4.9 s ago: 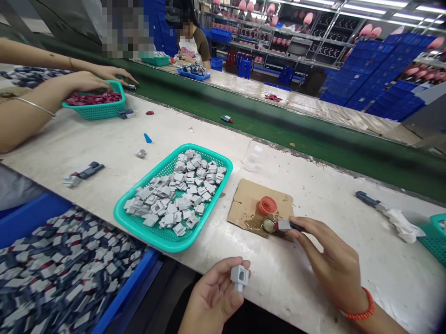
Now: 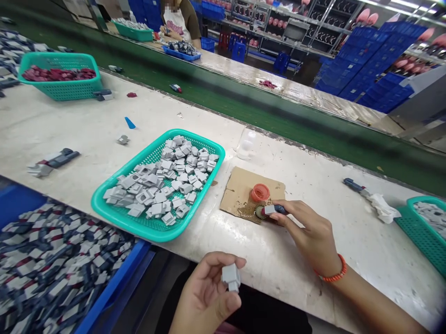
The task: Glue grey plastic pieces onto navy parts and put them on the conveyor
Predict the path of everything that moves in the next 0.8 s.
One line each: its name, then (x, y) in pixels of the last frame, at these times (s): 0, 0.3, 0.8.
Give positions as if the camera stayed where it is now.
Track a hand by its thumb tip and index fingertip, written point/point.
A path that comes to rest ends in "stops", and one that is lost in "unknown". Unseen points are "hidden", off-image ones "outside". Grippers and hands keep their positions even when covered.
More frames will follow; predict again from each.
grey plastic piece: (231, 276) (231, 274) (239, 270)
navy part with red tip: (273, 210) (273, 209) (281, 240)
left hand: (245, 295)/(233, 262) (243, 290)/(233, 260) (252, 284)/(238, 260)
right hand: (278, 215)/(272, 208) (277, 214)/(272, 207) (284, 242)/(283, 229)

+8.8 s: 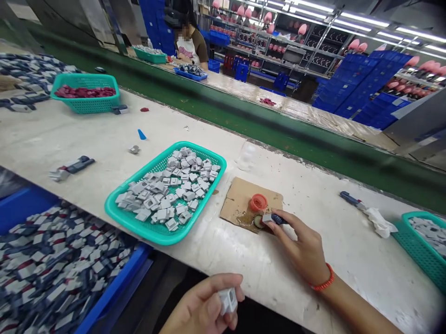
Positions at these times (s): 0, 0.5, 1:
grey plastic piece: hidden (228, 287) (241, 274)
navy part with red tip: (272, 219) (274, 221) (274, 264)
right hand: (273, 224)/(272, 213) (276, 226)/(275, 215) (275, 271)/(279, 248)

